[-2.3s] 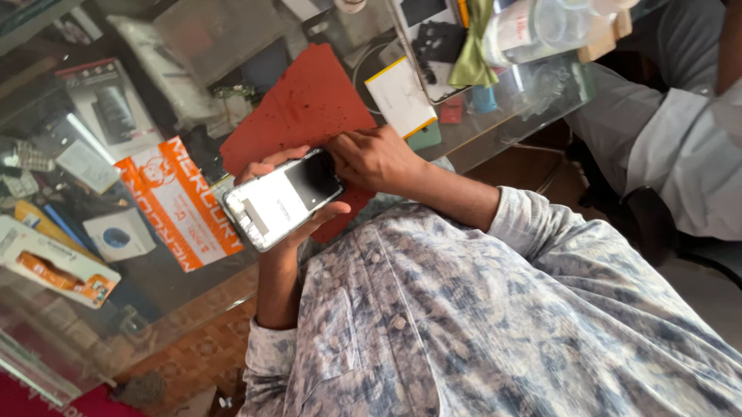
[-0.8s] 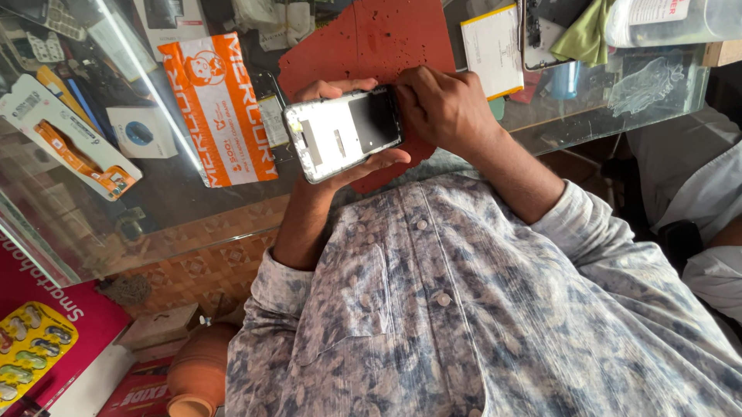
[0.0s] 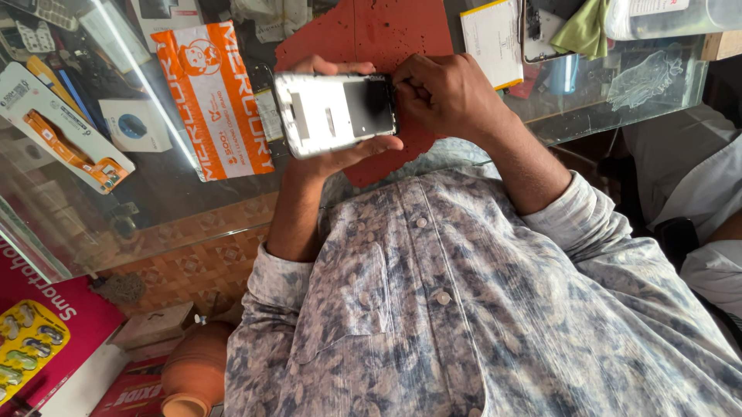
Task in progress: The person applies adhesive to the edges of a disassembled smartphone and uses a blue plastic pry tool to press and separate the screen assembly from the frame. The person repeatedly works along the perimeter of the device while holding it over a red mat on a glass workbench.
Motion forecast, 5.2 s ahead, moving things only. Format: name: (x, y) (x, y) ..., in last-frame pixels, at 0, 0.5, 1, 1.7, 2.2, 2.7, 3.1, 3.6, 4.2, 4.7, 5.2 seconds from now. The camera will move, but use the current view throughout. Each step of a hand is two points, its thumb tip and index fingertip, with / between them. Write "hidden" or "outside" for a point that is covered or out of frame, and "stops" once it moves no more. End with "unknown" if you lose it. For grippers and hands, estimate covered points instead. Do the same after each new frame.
disassembled smartphone frame: (336, 112) (325, 67) (321, 56) (330, 56) (333, 61) (347, 113) (347, 124) (334, 67) (370, 61) stops
small metal blade: hidden hidden hidden hidden hidden hidden hidden (412, 70) outside hidden hidden
left hand: (402, 146)/(355, 72) (380, 116)/(329, 25) (372, 100)/outside (378, 111)/(331, 8) (383, 117)/(336, 20) (403, 160)/(363, 74) (406, 162)/(378, 89) (360, 61)/(354, 35) (376, 54)/outside stops
right hand: (405, 92)/(407, 80) (398, 75)/(402, 69) (401, 83)/(411, 77) (404, 86)/(406, 75) (407, 88)/(410, 79) (411, 97)/(416, 93) (411, 89)/(416, 87) (416, 77)/(423, 71) outside outside outside

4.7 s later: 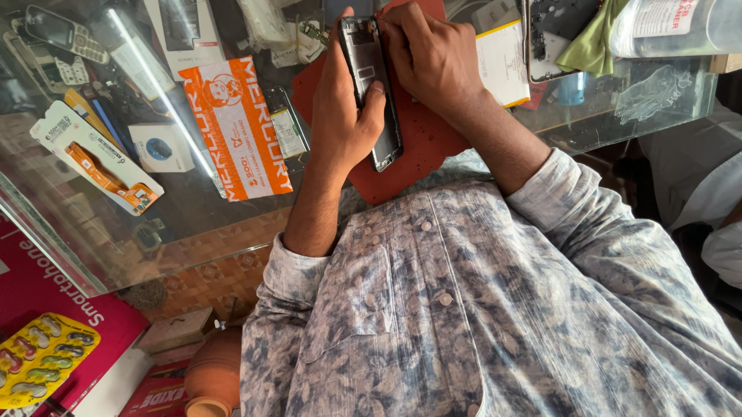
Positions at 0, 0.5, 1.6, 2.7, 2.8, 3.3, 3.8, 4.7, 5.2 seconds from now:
small white glue bottle with red nozzle: hidden hidden hidden outside (440, 31) (410, 52) (408, 52) (445, 62) (464, 104)
small metal blade: hidden hidden (449, 162) (445, 100) stops
right hand: (388, 24)/(395, 24) (390, 32)/(398, 33) (433, 142)/(433, 137) outside (451, 56)/(457, 9) (413, 74)/(417, 23) (410, 74)/(418, 23) (444, 80)/(456, 38) (464, 123)/(476, 85)

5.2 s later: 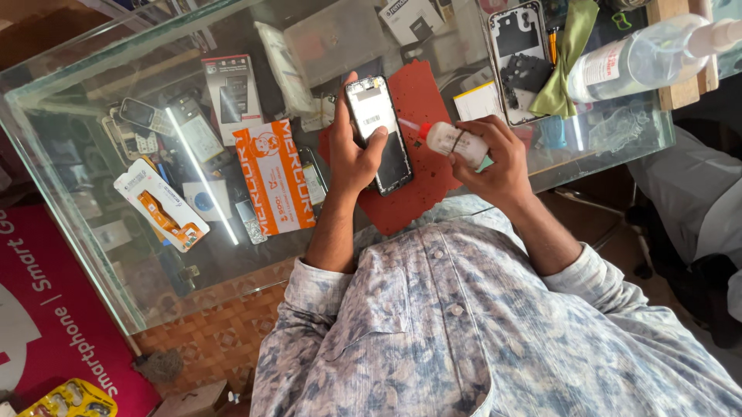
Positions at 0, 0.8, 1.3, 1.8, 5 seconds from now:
small white glue bottle with red nozzle: (454, 142) (468, 192) (471, 187) (469, 180) (452, 35)
right hand: (456, 158)/(462, 127) (470, 206)/(473, 178) (472, 202)/(475, 172) (472, 193)/(472, 163) unknown

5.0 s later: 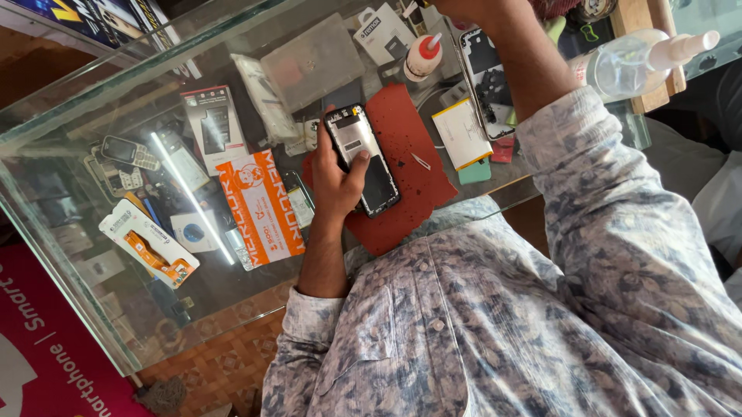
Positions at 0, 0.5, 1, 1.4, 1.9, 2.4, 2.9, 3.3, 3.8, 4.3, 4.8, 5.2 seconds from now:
blue-handled pry tool: hidden hidden hidden (394, 113) (393, 117) (388, 119) (413, 130) (421, 145) (438, 200) (429, 172) (430, 193) (423, 163)

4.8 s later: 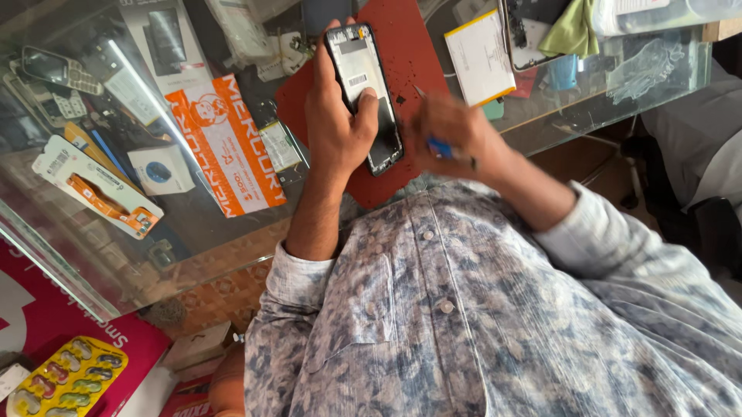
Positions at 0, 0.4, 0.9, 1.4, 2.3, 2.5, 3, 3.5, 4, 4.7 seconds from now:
disassembled smartphone frame: (364, 98) (366, 100) (367, 102) (352, 97) (350, 104) (348, 99) (329, 129) (346, 166) (350, 167) (335, 151)
blue-handled pry tool: (441, 147) (433, 108) (433, 119) (455, 127) (635, 103) (675, 84) (523, 152) (459, 154) (429, 164) (436, 166)
left hand: (363, 88)/(332, 24) (365, 90)/(333, 23) (367, 92)/(334, 24) (353, 91)/(306, 29) (351, 93)/(302, 33) (347, 93)/(295, 35) (339, 129)/(254, 99) (364, 161)/(294, 154) (364, 161)/(298, 156) (346, 143)/(272, 118)
right hand: (411, 140)/(424, 135) (407, 106)/(419, 99) (409, 118)/(423, 111) (441, 103)/(446, 91) (636, 93)/(643, 96) (679, 57)/(677, 62) (482, 136)/(470, 124) (436, 141)/(429, 118) (414, 154)/(399, 113) (414, 147)/(395, 115)

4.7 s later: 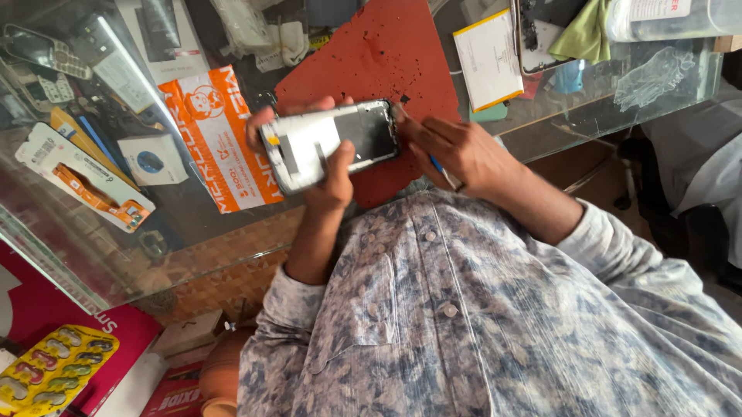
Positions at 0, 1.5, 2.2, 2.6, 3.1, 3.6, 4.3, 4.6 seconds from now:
disassembled smartphone frame: (332, 144) (316, 93) (354, 112) (371, 106) (372, 121) (370, 115) stops
blue-handled pry tool: (435, 162) (411, 127) (426, 98) (431, 105) (422, 131) (424, 129) (438, 155) (433, 139)
left hand: (344, 135)/(268, 107) (326, 96)/(299, 25) (346, 82)/(343, 33) (361, 71)/(359, 26) (359, 82)/(351, 47) (360, 77)/(352, 41) stops
right hand: (413, 142)/(395, 109) (396, 122)/(374, 88) (433, 160)/(428, 109) (438, 131)/(433, 81) (419, 138)/(399, 93) (438, 163)/(413, 116) (444, 173)/(420, 134) (441, 165)/(416, 123)

